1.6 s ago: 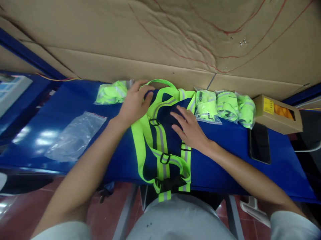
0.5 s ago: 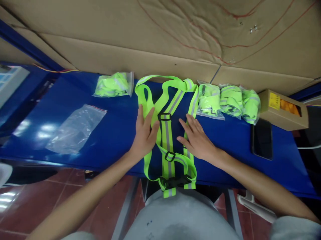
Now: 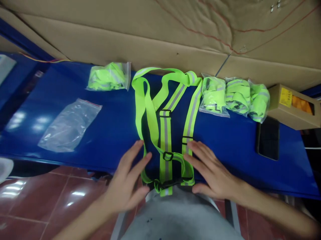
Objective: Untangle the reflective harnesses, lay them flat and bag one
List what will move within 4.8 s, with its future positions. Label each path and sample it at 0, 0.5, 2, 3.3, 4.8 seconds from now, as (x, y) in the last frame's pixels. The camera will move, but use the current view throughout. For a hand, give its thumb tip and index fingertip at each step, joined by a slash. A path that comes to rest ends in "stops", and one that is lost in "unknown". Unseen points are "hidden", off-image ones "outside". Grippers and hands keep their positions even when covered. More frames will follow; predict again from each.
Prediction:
neon green reflective harness with black buckle: (167, 131) (168, 122) (169, 123) (165, 123) (163, 122)
left hand: (150, 180)/(153, 151) (178, 152)/(176, 130) (175, 164)/(176, 162) (178, 162)/(178, 159) (179, 162)/(179, 159)
right hand: (187, 186)/(182, 151) (184, 161)/(178, 137) (200, 134)/(192, 132) (159, 137)/(166, 138) (177, 104)/(180, 94)

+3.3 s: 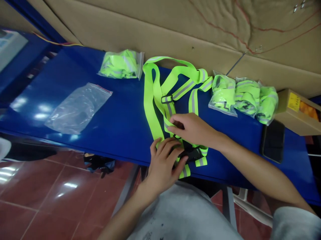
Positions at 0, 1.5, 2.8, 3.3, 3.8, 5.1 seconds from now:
neon green reflective harness with black buckle: (175, 115) (174, 113) (185, 118) (184, 118) (187, 119) (185, 125)
left hand: (184, 156)/(184, 153) (185, 155)/(185, 152) (184, 86)/(189, 81) (177, 94)/(179, 93) (186, 86)/(187, 64) (186, 86)/(183, 78)
right hand: (167, 129)/(174, 130) (190, 95)/(194, 86) (195, 107)/(195, 113) (216, 105)/(222, 98) (197, 121)/(192, 123) (206, 94)/(205, 88)

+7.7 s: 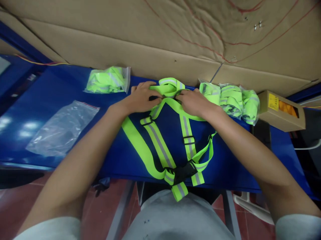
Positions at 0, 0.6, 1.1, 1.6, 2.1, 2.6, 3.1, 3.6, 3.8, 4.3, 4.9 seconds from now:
left hand: (161, 99)/(160, 100) (155, 99)/(155, 89) (156, 98)/(153, 94) (151, 71)/(149, 69) (148, 78)/(147, 75) (139, 97)/(143, 95) (145, 97)/(148, 98) unknown
right hand: (183, 102)/(175, 103) (170, 101)/(171, 98) (176, 99)/(169, 102) (175, 83)/(164, 85) (176, 81)/(174, 84) (186, 101)/(175, 101) (197, 91)/(187, 91) (207, 132)/(211, 121) (199, 133)/(200, 122) (194, 128)/(195, 121) (196, 133)/(193, 127)

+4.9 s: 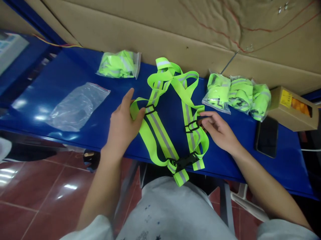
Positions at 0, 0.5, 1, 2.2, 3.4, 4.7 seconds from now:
neon green reflective harness with black buckle: (172, 119) (173, 120) (173, 121) (168, 116) (166, 113) (163, 113)
left hand: (145, 110)/(134, 90) (149, 113)/(147, 104) (157, 114)/(156, 104) (204, 148)/(191, 143) (192, 147)/(192, 152) (189, 155)/(195, 157)
right hand: (202, 122)/(199, 117) (209, 116)/(202, 113) (164, 105)/(154, 106) (188, 131)/(205, 136) (207, 98)/(196, 116) (184, 113)/(187, 118)

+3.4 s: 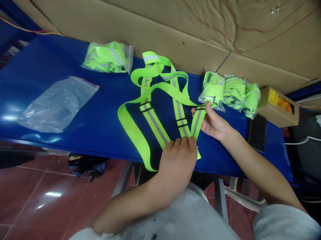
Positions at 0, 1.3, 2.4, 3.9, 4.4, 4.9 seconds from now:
left hand: (189, 146)/(190, 150) (187, 154)/(193, 155) (201, 143)/(189, 140) (150, 153)/(154, 150) (152, 151)/(156, 143) (176, 174)/(173, 173)
right hand: (204, 96)/(193, 114) (182, 110)/(184, 116) (186, 92)/(183, 97) (183, 116)/(180, 102) (200, 133)/(197, 117) (195, 144)/(188, 130)

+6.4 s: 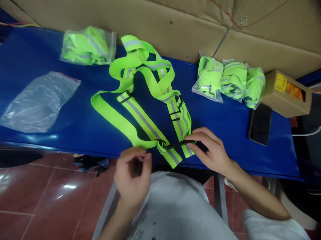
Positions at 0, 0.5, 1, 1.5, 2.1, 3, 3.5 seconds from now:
left hand: (148, 155)/(145, 152) (155, 137)/(160, 127) (171, 164)/(165, 142) (169, 166)/(173, 160) (159, 157)/(158, 139) (125, 121)/(128, 119) (145, 123)/(156, 118)
right hand: (189, 145)/(185, 140) (190, 147)/(183, 143) (188, 147)/(184, 136) (194, 151)/(184, 144) (190, 151)/(182, 140) (189, 152)/(179, 141) (189, 152)/(180, 141)

